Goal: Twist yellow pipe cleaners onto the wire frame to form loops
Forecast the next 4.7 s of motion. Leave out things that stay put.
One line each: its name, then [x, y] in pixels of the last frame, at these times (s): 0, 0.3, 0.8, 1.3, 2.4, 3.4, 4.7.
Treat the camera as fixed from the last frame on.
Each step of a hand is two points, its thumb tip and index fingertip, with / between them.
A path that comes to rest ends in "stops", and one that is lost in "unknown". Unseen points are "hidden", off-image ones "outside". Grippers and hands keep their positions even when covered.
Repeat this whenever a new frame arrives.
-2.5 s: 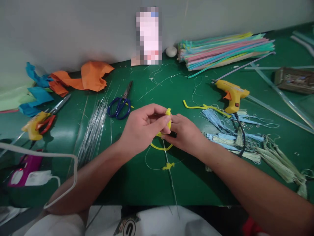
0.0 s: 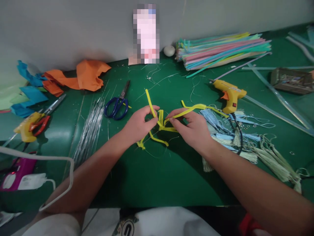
wire frame with yellow pipe cleaner ribs: [156, 134] [156, 135] [157, 136] [162, 142] [166, 145] [169, 146] [171, 148]
long yellow pipe cleaner: [162, 125] [162, 123] [163, 122] [163, 123] [166, 125] [167, 129] [169, 133]
left hand: [158, 118]/[158, 118] [162, 121]/[163, 117] [161, 125]/[163, 123] [162, 123]/[163, 119] [163, 127]/[165, 126] [162, 130]/[166, 130] [162, 130]/[162, 132]
right hand: [172, 119]/[168, 119] [170, 120]/[165, 119] [170, 119]/[165, 118] [171, 118]/[167, 116] [173, 127]/[168, 125] [172, 132]/[168, 134] [178, 134]/[174, 135]

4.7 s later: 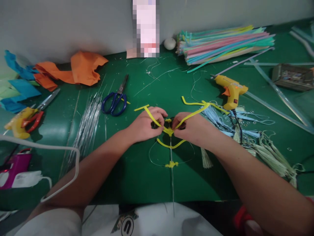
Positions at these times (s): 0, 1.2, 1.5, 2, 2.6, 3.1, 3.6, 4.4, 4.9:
wire frame with yellow pipe cleaner ribs: [171, 144] [166, 131] [166, 131] [165, 131] stops
long yellow pipe cleaner: [169, 130] [162, 105] [164, 109] [164, 114] [166, 116] stops
left hand: [161, 126]/[161, 128] [156, 104]/[156, 103] [161, 108]/[155, 102] [165, 110]/[160, 102] [167, 117]/[162, 103] stops
right hand: [177, 130]/[174, 131] [164, 123]/[166, 123] [164, 121]/[167, 123] [163, 122]/[167, 125] [163, 121]/[166, 123] [163, 122]/[166, 118] [170, 111]/[170, 108] [174, 109]/[174, 107] [164, 126]/[166, 127]

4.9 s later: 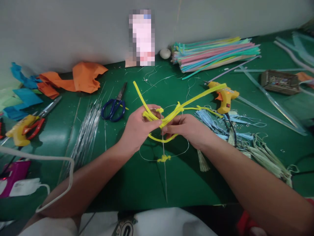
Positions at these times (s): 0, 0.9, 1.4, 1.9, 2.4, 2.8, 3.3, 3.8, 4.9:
left hand: [162, 122]/[160, 110] [164, 125]/[161, 110] [163, 123]/[162, 110] [161, 116]/[157, 115] [162, 114]/[155, 111] [163, 116]/[156, 113] [162, 117]/[157, 115] [161, 115]/[156, 111] [155, 111]/[152, 109]
right hand: [161, 131]/[162, 131] [158, 122]/[164, 129] [161, 124]/[165, 128] [163, 124]/[165, 124] [162, 125]/[166, 126] [163, 126]/[165, 130] [160, 126]/[164, 130] [159, 127]/[164, 128] [160, 129]/[164, 128]

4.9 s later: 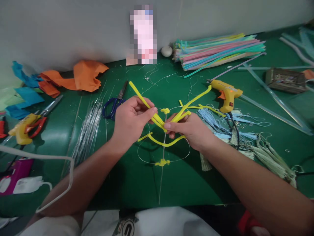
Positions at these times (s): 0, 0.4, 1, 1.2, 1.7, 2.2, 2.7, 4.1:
left hand: [157, 110]/[153, 107] [154, 105]/[151, 104] [158, 107]/[154, 106] [167, 116]/[161, 116] [161, 114]/[157, 113] [164, 118]/[160, 119] [164, 119]/[160, 120] [164, 115]/[159, 112]
right hand: [161, 129]/[165, 127] [162, 126]/[165, 126] [163, 124]/[166, 127] [163, 122]/[167, 126] [164, 119]/[166, 125] [166, 119]/[169, 120] [167, 119]/[169, 120] [161, 128]/[163, 131]

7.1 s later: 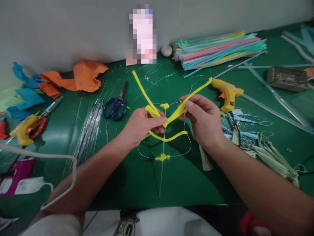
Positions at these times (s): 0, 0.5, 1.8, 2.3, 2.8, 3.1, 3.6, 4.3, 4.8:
right hand: [185, 102]/[183, 102] [186, 101]/[185, 106] [190, 102]/[187, 103] [190, 105]/[190, 105] [187, 102]/[189, 106] [187, 103]/[186, 105] [192, 95]/[194, 110] [189, 106]/[189, 104] [187, 108]/[184, 92]

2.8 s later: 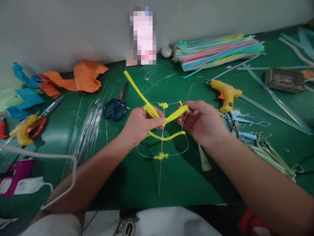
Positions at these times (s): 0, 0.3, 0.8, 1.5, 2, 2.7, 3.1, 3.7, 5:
right hand: [186, 102]/[189, 107] [186, 104]/[186, 106] [191, 96]/[193, 110] [188, 106]/[188, 104] [186, 109]/[184, 93] [186, 100]/[184, 98] [187, 102]/[182, 95] [186, 100]/[185, 98] [180, 103]/[186, 104]

